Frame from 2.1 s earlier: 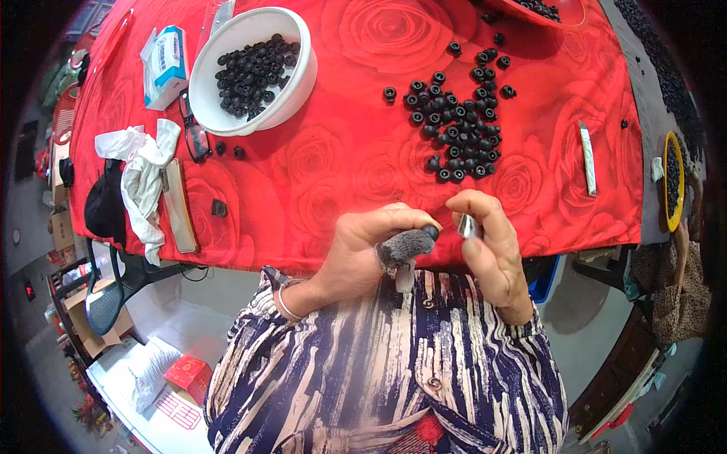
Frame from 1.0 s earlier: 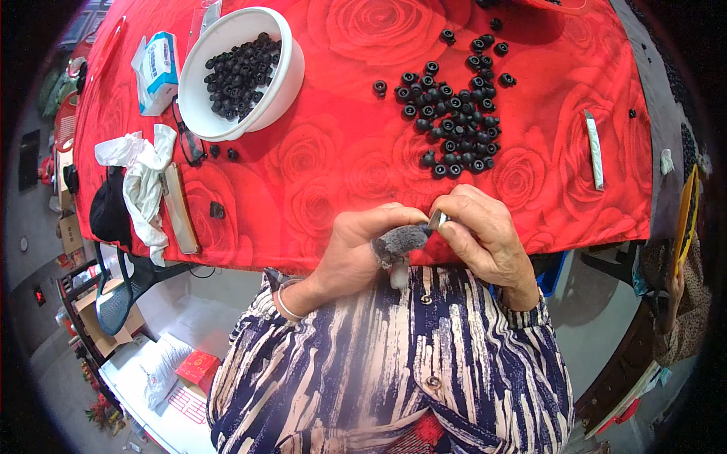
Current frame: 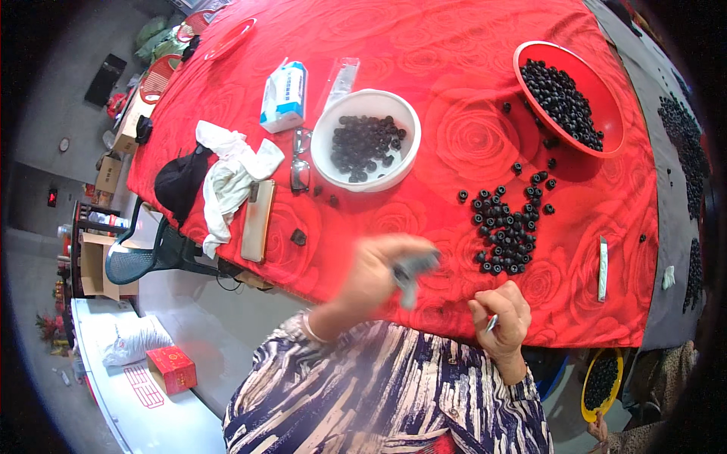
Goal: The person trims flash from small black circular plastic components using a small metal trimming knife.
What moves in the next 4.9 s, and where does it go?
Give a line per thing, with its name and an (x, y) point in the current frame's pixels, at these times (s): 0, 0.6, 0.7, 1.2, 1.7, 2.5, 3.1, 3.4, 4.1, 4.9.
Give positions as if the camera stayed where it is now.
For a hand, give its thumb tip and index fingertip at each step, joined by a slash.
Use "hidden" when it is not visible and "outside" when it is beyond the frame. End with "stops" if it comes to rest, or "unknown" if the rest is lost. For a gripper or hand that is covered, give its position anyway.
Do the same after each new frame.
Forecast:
small metal trimming knife: (492, 323) (476, 285) (473, 284) (473, 283) (473, 281) (469, 283) (486, 288) (480, 315) (483, 345) (473, 297)
small black round plastic component: (433, 259) (445, 273) (452, 281) (459, 289) (461, 287) (460, 280) (463, 278) (461, 302) (466, 305) (463, 309)
left hand: (415, 260)/(430, 255) (432, 270)/(445, 263) (439, 281)/(452, 275) (447, 291)/(461, 283) (448, 289)/(462, 283) (451, 280)/(460, 282) (450, 285)/(456, 270) (450, 298)/(456, 306) (455, 302)/(468, 301) (452, 305)/(465, 304)
right hand: (470, 300)/(479, 295) (474, 290)/(473, 274) (474, 292)/(472, 278) (471, 290)/(473, 279) (470, 290)/(472, 278) (472, 288)/(470, 279) (458, 287)/(465, 275) (455, 313)/(462, 290) (457, 315)/(473, 300) (474, 305)/(473, 293)

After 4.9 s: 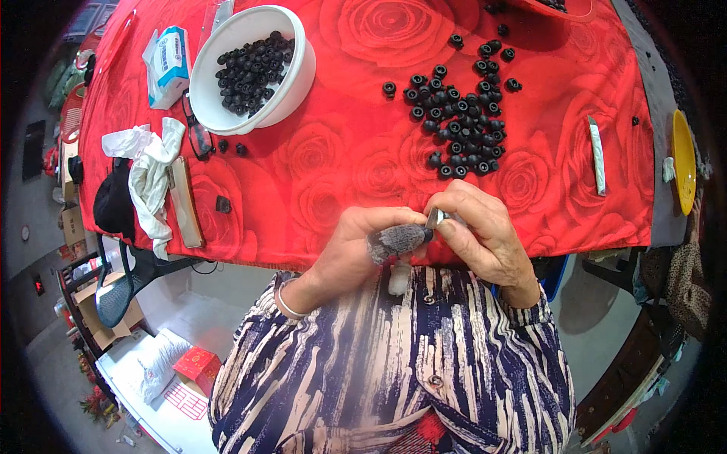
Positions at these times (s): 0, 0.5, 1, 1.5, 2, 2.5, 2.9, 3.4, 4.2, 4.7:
small metal trimming knife: (436, 218) (437, 223) (434, 216) (435, 215) (434, 224) (463, 212) (492, 188) (491, 191) (483, 190) (480, 189)
small black round plastic component: (427, 235) (427, 232) (427, 229) (427, 230) (419, 215) (316, 164) hidden hidden hidden hidden
left hand: (411, 234)/(429, 227) (412, 225)/(429, 225) (412, 220)/(429, 220) (415, 226)/(432, 226) (406, 214)/(422, 220) (291, 168)/(312, 156) (201, 84)/(192, 54) (420, 168)/(440, 152) (429, 166)/(449, 146) (428, 163)/(459, 150)
right hand: (441, 228)/(436, 212) (440, 231)/(435, 216) (437, 225)/(431, 204) (440, 222)/(434, 209) (439, 231)/(434, 215) (445, 222)/(456, 189) (482, 194)/(490, 176) (480, 197)/(490, 176) (474, 198)/(485, 177) (472, 198)/(483, 177)

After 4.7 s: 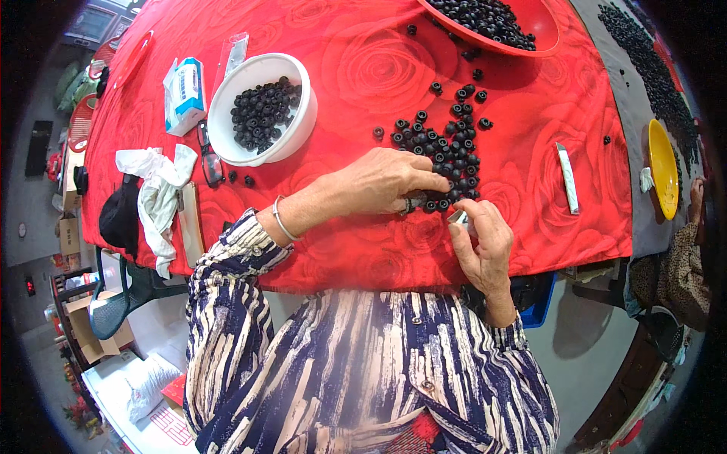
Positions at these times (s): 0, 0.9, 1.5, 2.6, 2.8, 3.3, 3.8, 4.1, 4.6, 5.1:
small metal trimming knife: (458, 218) (439, 225) (429, 226) (444, 242) (433, 242) (450, 284) (450, 256) (449, 282) (432, 243) (424, 245)
small black round plastic component: hidden (413, 232) (416, 237) (406, 233) (416, 241) (418, 257) (413, 247) (412, 272) (412, 262) (413, 259)
left hand: (412, 198)/(439, 185) (407, 242)/(418, 224) (403, 245)/(416, 231) (390, 229)/(412, 226) (398, 237)/(417, 238) (407, 259)/(422, 258) (405, 265)/(407, 235) (399, 270)/(414, 269) (398, 255)/(418, 256) (401, 254)/(416, 251)
right hand: (451, 226)/(460, 208) (436, 235)/(437, 218) (428, 236)/(427, 220) (424, 268)/(424, 242) (418, 253)/(418, 227) (412, 270)/(419, 250) (410, 260)/(417, 240) (412, 285)/(412, 261) (435, 253)/(430, 236) (428, 252)/(425, 240)

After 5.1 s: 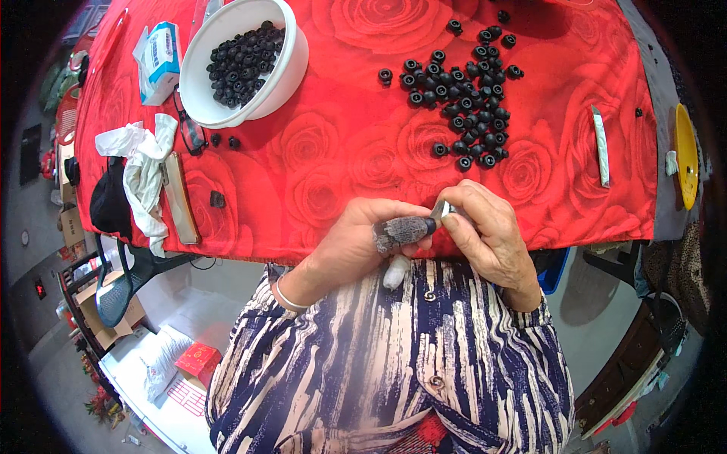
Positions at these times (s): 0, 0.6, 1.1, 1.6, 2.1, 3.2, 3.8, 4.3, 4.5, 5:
small metal trimming knife: (442, 210) (448, 224) (452, 236) (449, 250) (486, 217) (471, 214) (472, 223) (473, 224) (473, 209) (447, 203)
small black round plastic component: (429, 226) (430, 226) (419, 203) (424, 214) hidden hidden hidden hidden hidden hidden
small black round plastic component: (440, 150) (440, 150) (440, 150) (440, 150) (440, 150) (439, 186) (437, 215) (437, 228) (440, 224) (436, 216)
left hand: (415, 221)/(432, 216) (416, 221)/(432, 217) (400, 198)/(425, 203) (406, 215)/(424, 219) (232, 85)/(222, 62) (417, 178)/(435, 187) (410, 202)/(436, 216) (414, 219)/(432, 232) (421, 216)/(442, 225) (420, 206)/(441, 220)

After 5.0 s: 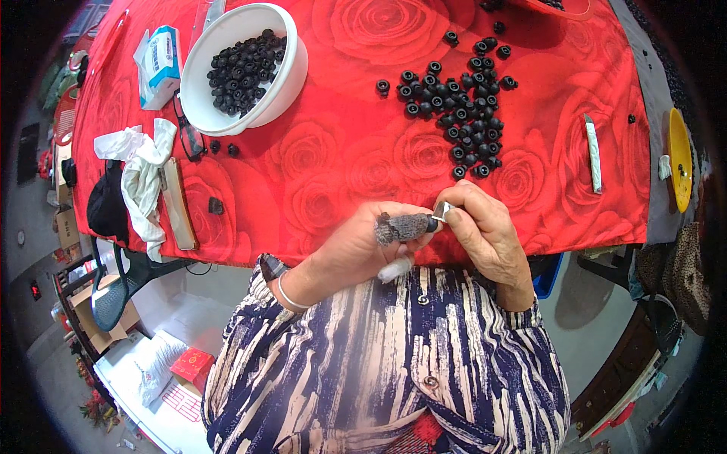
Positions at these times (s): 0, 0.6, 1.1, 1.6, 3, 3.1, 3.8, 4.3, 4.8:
left hand: (416, 214)/(436, 228) (412, 208)/(434, 222) (410, 211)/(432, 222) (416, 216)/(435, 216) (411, 212)/(429, 211) stops
right hand: (446, 215)/(441, 207) (444, 216)/(439, 208) (442, 216)/(439, 209) (444, 210)/(439, 205) (451, 197)/(447, 193) (445, 198)/(442, 195) (442, 202)/(441, 201) stops

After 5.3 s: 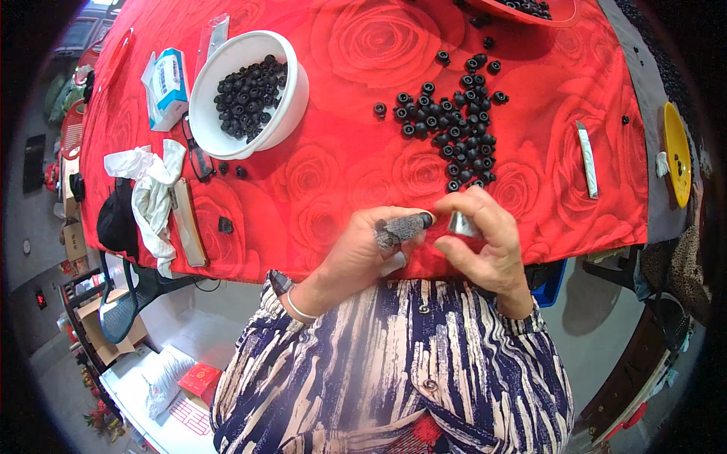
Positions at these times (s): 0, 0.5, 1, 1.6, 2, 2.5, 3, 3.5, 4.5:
small metal trimming knife: (461, 225) (460, 269) (457, 231) (461, 278) (460, 242) (438, 222) (438, 223) (437, 224) (437, 217)
small black round plastic component: (426, 220) (424, 233) (426, 218) (430, 242) (426, 230) (429, 236) (428, 237) (428, 237) (423, 231)
left hand: (407, 222)/(426, 217) (401, 240)/(419, 235) (411, 236)/(416, 213) (417, 238)/(434, 234) (412, 232)/(428, 224) (416, 236)/(430, 227) (413, 232)/(428, 229) (413, 232)/(427, 231) (410, 228)/(426, 225)
right hand: (438, 242)/(442, 211) (422, 244)/(433, 233) (415, 232)/(426, 217) (423, 255)/(429, 230) (439, 256)/(446, 220) (440, 231)/(438, 213) (440, 233)/(438, 215) (438, 235)/(437, 216) (439, 228)/(436, 210)

